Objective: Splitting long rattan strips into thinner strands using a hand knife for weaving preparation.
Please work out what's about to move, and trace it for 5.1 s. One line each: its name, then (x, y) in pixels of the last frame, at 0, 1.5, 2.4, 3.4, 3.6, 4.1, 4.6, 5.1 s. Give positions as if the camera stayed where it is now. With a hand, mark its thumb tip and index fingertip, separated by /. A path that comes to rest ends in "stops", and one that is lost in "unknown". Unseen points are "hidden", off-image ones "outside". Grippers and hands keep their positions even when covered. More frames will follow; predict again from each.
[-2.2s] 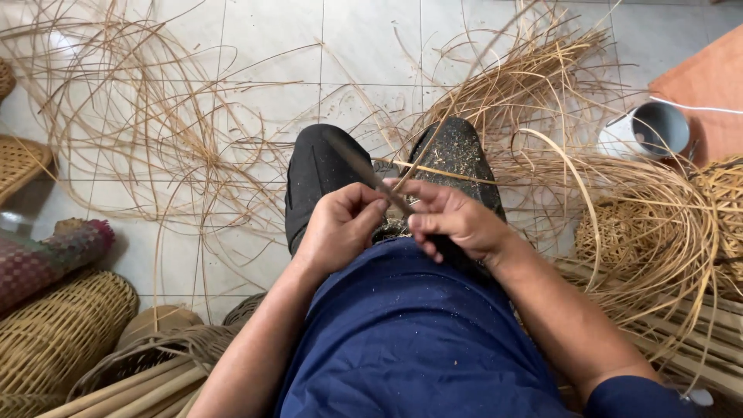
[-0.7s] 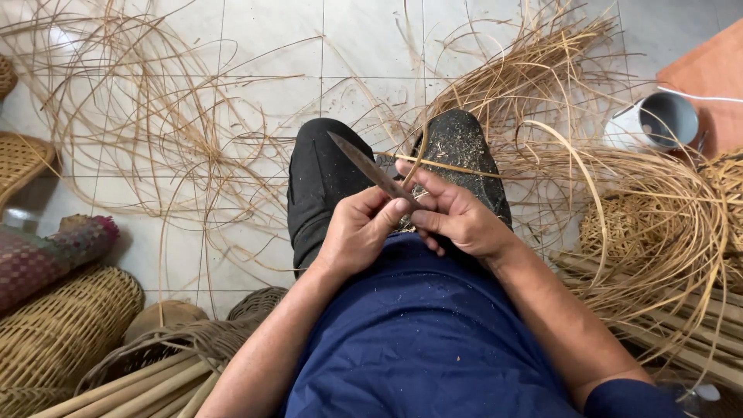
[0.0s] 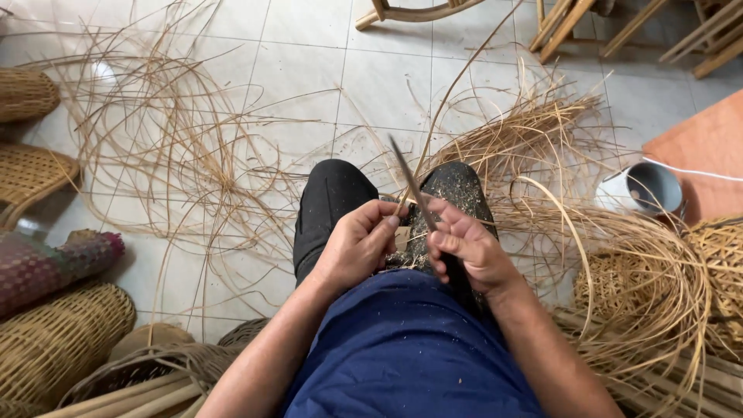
knife with black handle: (432, 225) (464, 232) (419, 226) (409, 228) stops
long rattan strip: (414, 176) (417, 197) (421, 196) (413, 196) (411, 196) (416, 200) (413, 207) (416, 207)
left hand: (394, 220)/(407, 214) (395, 222)/(398, 230) (402, 228)/(415, 228) (397, 218)/(405, 232) (397, 224)/(402, 236) (411, 227)/(415, 241) (407, 234)/(410, 241) (411, 235)/(416, 234)
right hand: (433, 232)/(419, 199) (459, 223)/(441, 187) (427, 240)/(415, 192) (408, 244)/(410, 202) (406, 243)/(401, 204) (411, 248)/(410, 203) (409, 249)/(405, 216) (411, 248)/(404, 211)

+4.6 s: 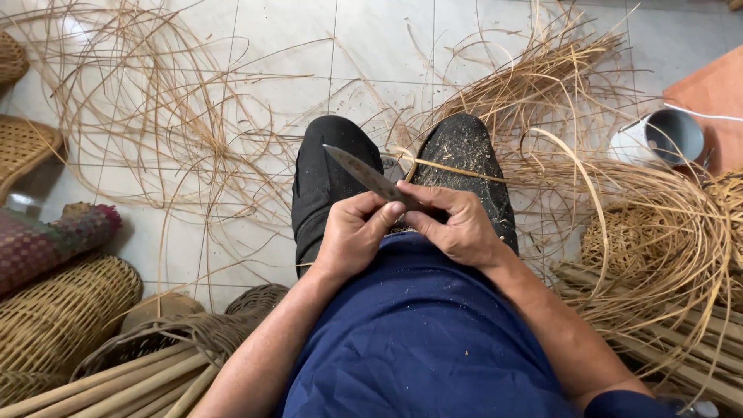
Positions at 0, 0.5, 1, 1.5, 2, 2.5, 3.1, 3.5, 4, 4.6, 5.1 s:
knife with black handle: (406, 201) (406, 202) (406, 196) (425, 200) (453, 202) (424, 197) (485, 168) (463, 175) (409, 207) stops
left hand: (403, 204)/(406, 212) (406, 205)/(413, 204) (406, 204)/(405, 204) (387, 194)/(394, 186) (383, 201)/(392, 195) (392, 196)/(399, 191) (375, 214)/(379, 220) (384, 207)/(389, 211) (392, 201)/(406, 190) (397, 193)/(402, 191) (397, 201)/(393, 202)
right hand: (406, 220)/(400, 186) (407, 219)/(399, 180) (414, 213)/(406, 176) (432, 212)/(415, 174) (445, 201)/(424, 174) (434, 196)/(413, 158) (474, 158)/(458, 120) (453, 169)/(437, 134) (413, 217)/(397, 185) (410, 214)/(412, 177) (412, 217)/(399, 185)

